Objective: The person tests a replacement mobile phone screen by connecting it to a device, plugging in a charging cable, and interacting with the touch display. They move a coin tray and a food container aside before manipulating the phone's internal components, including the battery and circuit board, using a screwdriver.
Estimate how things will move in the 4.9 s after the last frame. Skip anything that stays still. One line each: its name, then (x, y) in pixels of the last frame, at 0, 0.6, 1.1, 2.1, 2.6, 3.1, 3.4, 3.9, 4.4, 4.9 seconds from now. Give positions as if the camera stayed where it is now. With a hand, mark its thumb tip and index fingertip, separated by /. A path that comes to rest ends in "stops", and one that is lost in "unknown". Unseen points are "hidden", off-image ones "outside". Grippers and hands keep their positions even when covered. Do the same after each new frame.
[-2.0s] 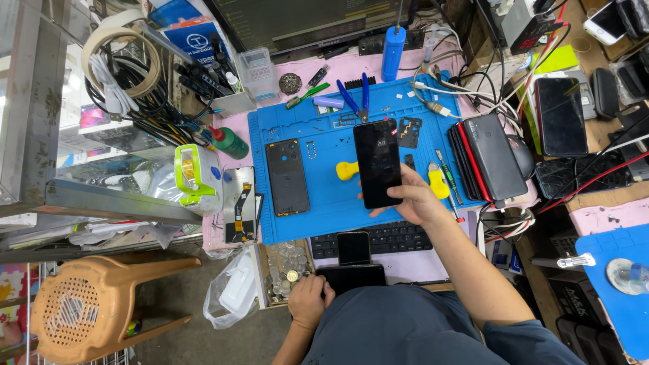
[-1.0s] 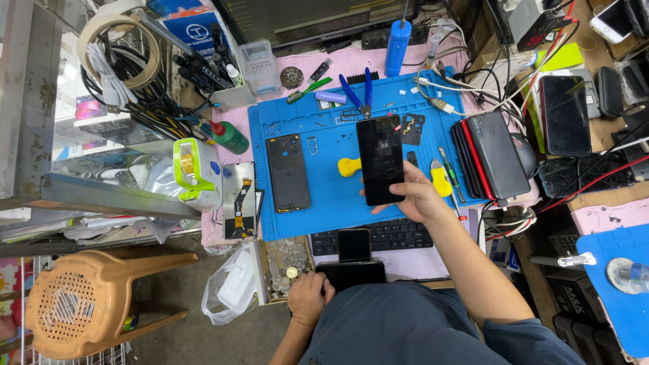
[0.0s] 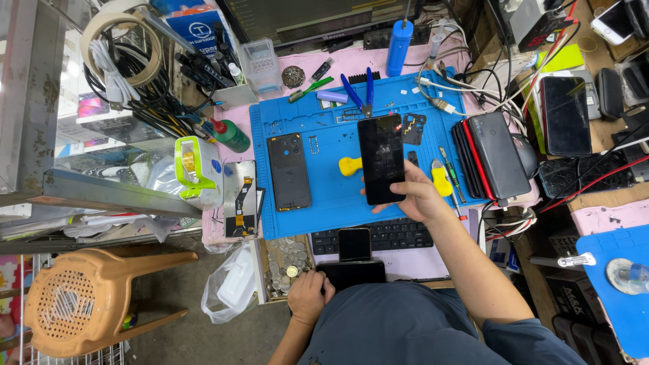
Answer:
black smartphone with red screen tab: (381, 160) (382, 159) (380, 156) (383, 149) (381, 153) (380, 154) (377, 154) (382, 151) (394, 148) (398, 150)
left hand: (325, 278)/(323, 277) (325, 277)/(323, 277) (326, 277)/(324, 279) (350, 114)/(371, 108) (365, 123)/(368, 118) (361, 117)/(363, 121) (348, 110)/(359, 124) (360, 116)/(348, 135) (386, 167)/(360, 159) (381, 151)/(370, 150)
right hand: (393, 187)/(377, 159) (393, 187)/(377, 157) (393, 183)/(375, 155) (392, 174)/(374, 149) (389, 178)/(374, 154) (389, 169)/(374, 156) (389, 167)/(372, 154) (393, 163)/(377, 150) (406, 158)/(390, 148) (408, 160)/(393, 149)

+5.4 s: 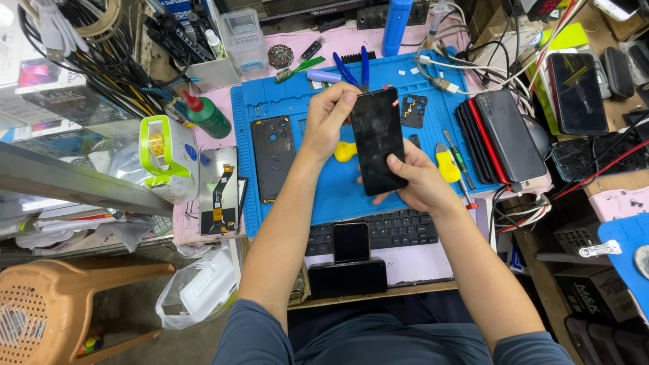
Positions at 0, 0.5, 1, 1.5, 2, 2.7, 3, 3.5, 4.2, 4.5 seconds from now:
left hand: (352, 94)/(361, 105) (350, 98)/(366, 105) (327, 95)/(364, 99) (355, 106)/(369, 84) (345, 105)/(373, 86) (346, 108)/(377, 91) (344, 108)/(375, 93) (338, 100)/(373, 87) (346, 113)/(382, 85) (343, 110)/(377, 85)
right hand: (390, 155)/(373, 140) (389, 158)/(372, 142) (388, 162)/(372, 146) (390, 157)/(373, 142) (382, 166)/(380, 146) (378, 173)/(378, 148) (380, 177)/(377, 146) (405, 158)/(376, 146) (380, 157)/(377, 152) (399, 149)/(381, 149)

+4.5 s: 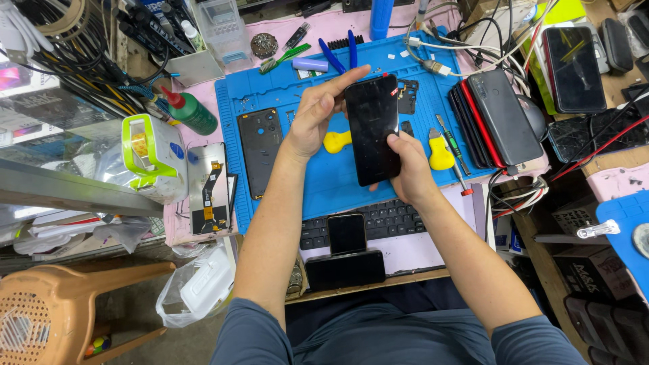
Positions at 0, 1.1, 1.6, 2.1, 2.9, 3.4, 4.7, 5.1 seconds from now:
left hand: (328, 99)/(364, 70) (325, 99)/(362, 75) (326, 94)/(362, 70) (326, 90)/(362, 67) (324, 90)/(360, 68) (324, 90)/(360, 68) (342, 105)/(362, 62) (362, 111)/(369, 65)
right hand: (391, 137)/(372, 138) (362, 168)/(365, 140) (389, 172)/(366, 134) (369, 180)/(363, 136) (373, 181)/(362, 136) (374, 182)/(361, 139) (376, 174)/(364, 132) (382, 156)/(374, 123)

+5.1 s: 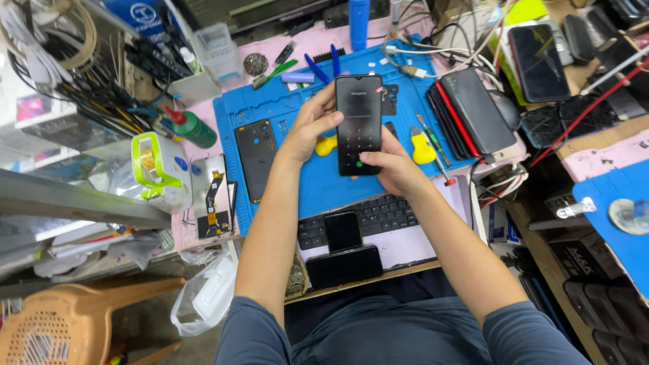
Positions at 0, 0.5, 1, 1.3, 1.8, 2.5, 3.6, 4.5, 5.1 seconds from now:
black smartphone with red screen tab: (359, 125) (358, 127) (334, 126) (333, 134) stops
red charging cable with white plug: (574, 123) (574, 123) (574, 123) (574, 123) (574, 123) (574, 123) (554, 157) (548, 169) (546, 175)
left hand: (341, 116)/(345, 76) (345, 128)/(348, 117) (325, 132)/(320, 122) (322, 141)/(321, 133) (326, 140)/(325, 132) (323, 135)/(323, 126) stops
right hand: (364, 156)/(355, 127) (369, 161)/(357, 126) (382, 181)/(398, 121) (513, 229)/(515, 209) (484, 257)/(476, 251) (491, 237)/(483, 233) (499, 213)/(508, 198) (487, 215)/(484, 210) (482, 228)/(479, 213)

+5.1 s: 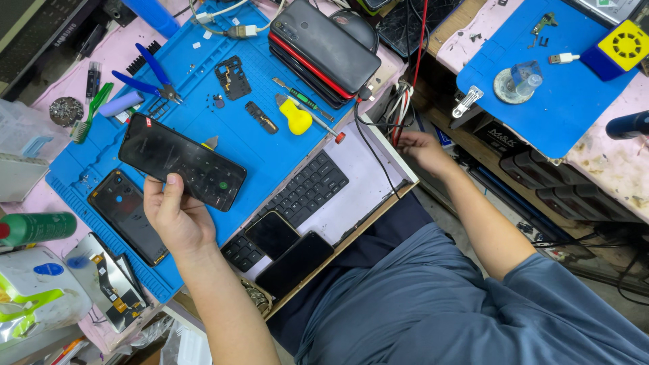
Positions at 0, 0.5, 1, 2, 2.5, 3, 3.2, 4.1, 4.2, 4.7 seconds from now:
black smartphone with red screen tab: (182, 162) (181, 162) (180, 162) (183, 163) (186, 158) (230, 163) (236, 163) (239, 171) (240, 171) (263, 174)
red charging cable with white plug: (415, 83) (412, 83) (422, 97) (416, 110) (451, 114) (417, 125) (409, 118) (402, 140) (395, 149) (376, 169)
left hand: (171, 175)/(164, 159) (172, 175)/(162, 159) (171, 176)/(163, 161) (175, 177)/(164, 161) (178, 171)/(169, 159) (217, 177)/(215, 159) (221, 177)/(219, 160) (244, 191)/(218, 175) (245, 190)/(223, 176) (264, 200)/(244, 179)
right hand: (402, 150)/(392, 138) (395, 152)/(394, 146) (414, 155)/(404, 149) (435, 171)/(433, 170) (451, 186)/(450, 175) (336, 195)/(325, 176) (318, 200)/(311, 180) (314, 197)/(313, 189) (315, 198)/(313, 191) (337, 190)/(321, 174)

